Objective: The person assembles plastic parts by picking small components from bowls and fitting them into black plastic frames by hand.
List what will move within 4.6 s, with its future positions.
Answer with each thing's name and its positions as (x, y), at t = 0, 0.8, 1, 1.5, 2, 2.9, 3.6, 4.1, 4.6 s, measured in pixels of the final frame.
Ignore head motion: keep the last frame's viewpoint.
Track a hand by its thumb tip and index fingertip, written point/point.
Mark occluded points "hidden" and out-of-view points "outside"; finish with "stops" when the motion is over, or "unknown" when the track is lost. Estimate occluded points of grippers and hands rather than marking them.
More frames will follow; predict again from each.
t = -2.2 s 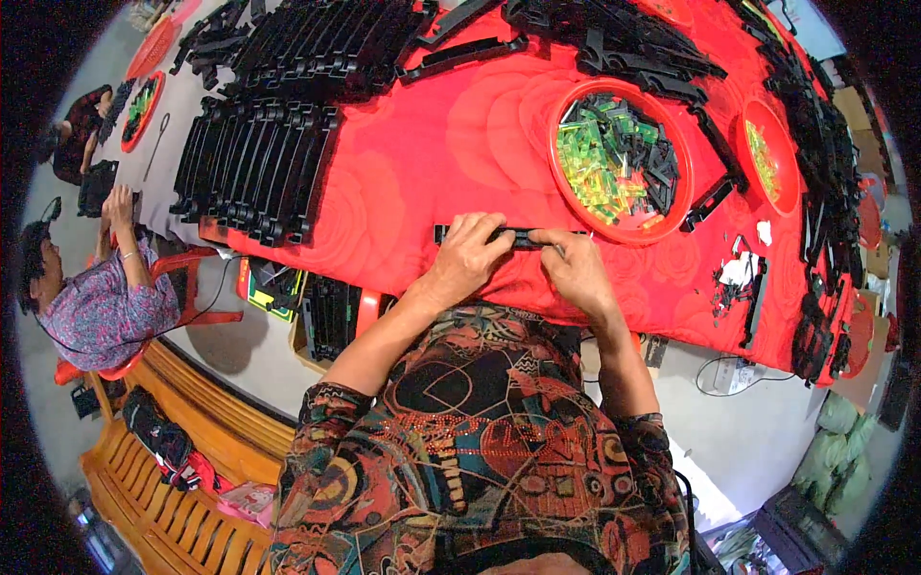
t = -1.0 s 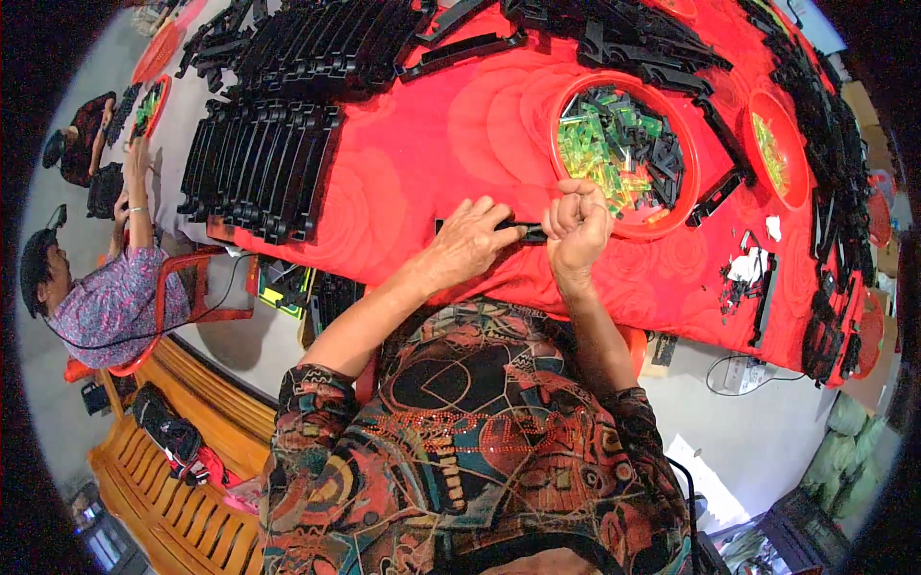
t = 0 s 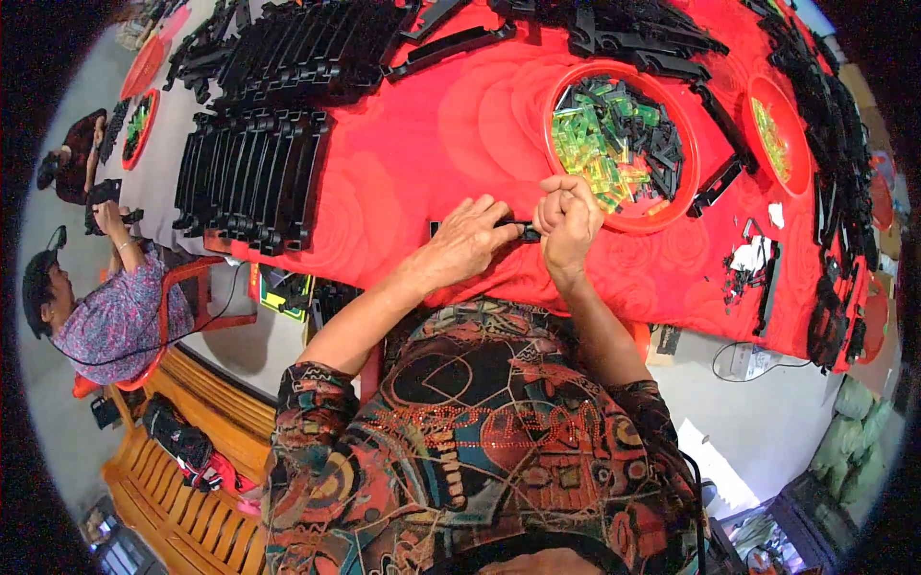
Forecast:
long black plastic frame: (511, 231) (508, 231) (472, 221) (195, 198) (198, 182) (209, 166) hidden hidden hidden
thin metal pick tool: hidden hidden hidden (573, 262) (574, 271) (564, 287) (602, 275) hidden hidden
left hand: (494, 242)/(515, 230) (489, 246)/(485, 240) (463, 241)/(450, 235) (225, 189)/(211, 191) (228, 180)/(200, 176) (229, 171)/(196, 151) (201, 147)/(173, 144) (495, 248)/(495, 245) (494, 247)/(496, 243)
right hand: (567, 191)/(546, 186) (636, 200)/(616, 188) (676, 217)/(655, 205) (613, 209)/(598, 211) (609, 218)/(597, 218) (595, 230)/(582, 232) (630, 226)/(621, 225) (665, 156)/(669, 150) (660, 164)/(668, 158)

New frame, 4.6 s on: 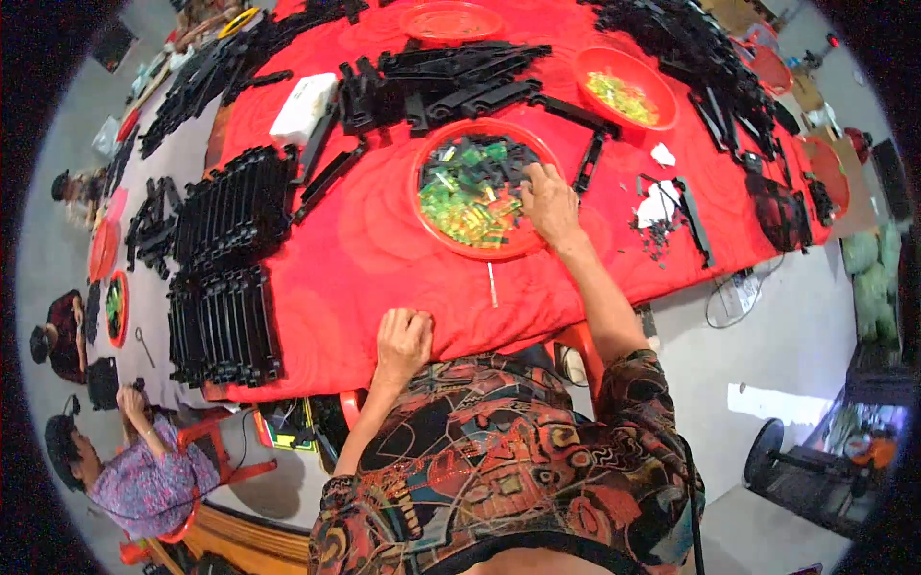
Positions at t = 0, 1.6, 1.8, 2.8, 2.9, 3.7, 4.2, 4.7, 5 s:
long black plastic frame: (330, 178) (330, 178) (330, 178) (330, 178) (330, 178) (330, 178) (331, 179) (351, 273) (381, 293)
thin metal pick tool: hidden hidden hidden (611, 225) (590, 217) (460, 176) (392, 161) (429, 225) (458, 276)
left hand: (425, 323)/(423, 319) (423, 327)/(422, 319) (422, 326)/(420, 321) (421, 328)/(420, 321) (425, 326)/(423, 318) (437, 323)/(428, 321) (442, 325)/(434, 318) (438, 324)/(429, 320) (404, 333)/(397, 328)
right hand: (527, 185)/(531, 176) (650, 166)/(652, 172) (644, 161)/(645, 167) (603, 181)/(597, 167) (610, 188)/(607, 173) (453, 143)/(453, 139) (345, 176)/(342, 173) (386, 273)/(377, 265) (406, 301)/(399, 289)

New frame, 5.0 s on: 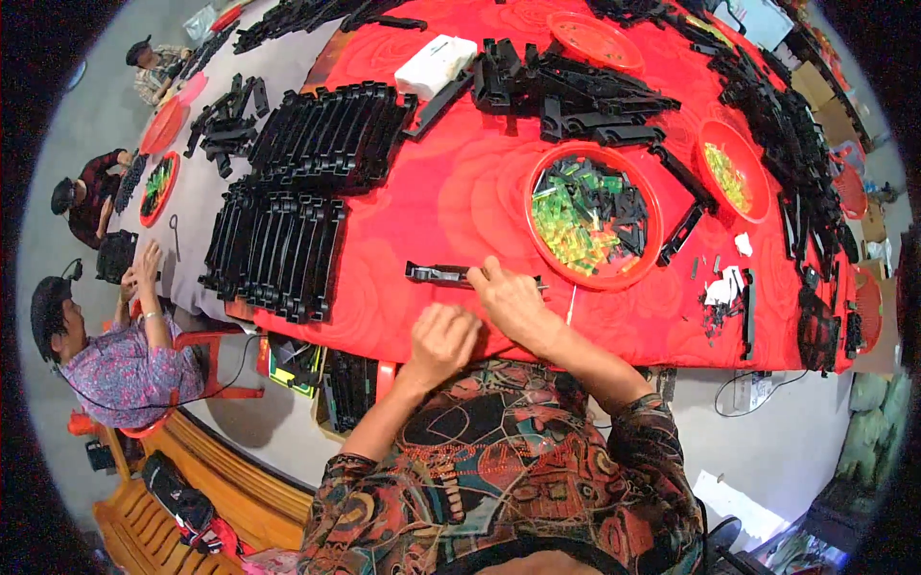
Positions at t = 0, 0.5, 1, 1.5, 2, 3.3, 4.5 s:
thin white stick: (571, 305) (570, 299) (579, 301) (588, 304) (612, 304) stops
small black plastic insert: hidden hidden hidden hidden hidden (616, 209) (481, 298)
left hand: (471, 322)/(468, 315) (442, 289)/(444, 258) (454, 300)/(440, 260) outside/(520, 573) (544, 387)/(563, 371) (444, 293)/(441, 268) (464, 307)/(464, 303)
right hand: (483, 291)/(481, 278) (556, 307)/(575, 301) (575, 308)/(585, 300) (584, 314)/(594, 303) (638, 284)/(644, 281) (607, 206)/(615, 205) (499, 299)/(499, 290)

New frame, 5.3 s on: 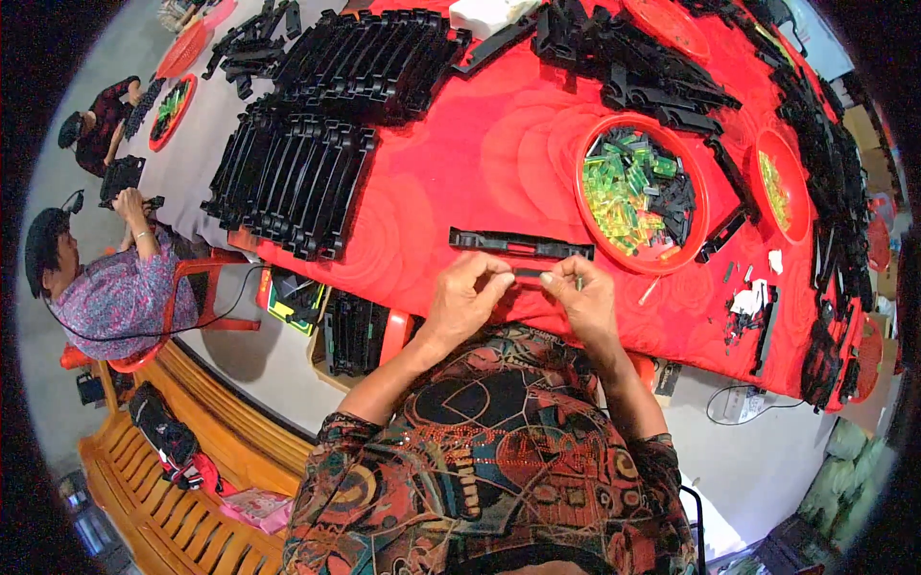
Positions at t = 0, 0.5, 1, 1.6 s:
small black plastic insert: (528, 272) (548, 252) stops
left hand: (507, 277)/(503, 272) (492, 259)/(502, 243) stops
right hand: (543, 275)/(549, 278) (565, 258)/(570, 264) (612, 246)/(624, 253) (606, 214)/(612, 211)

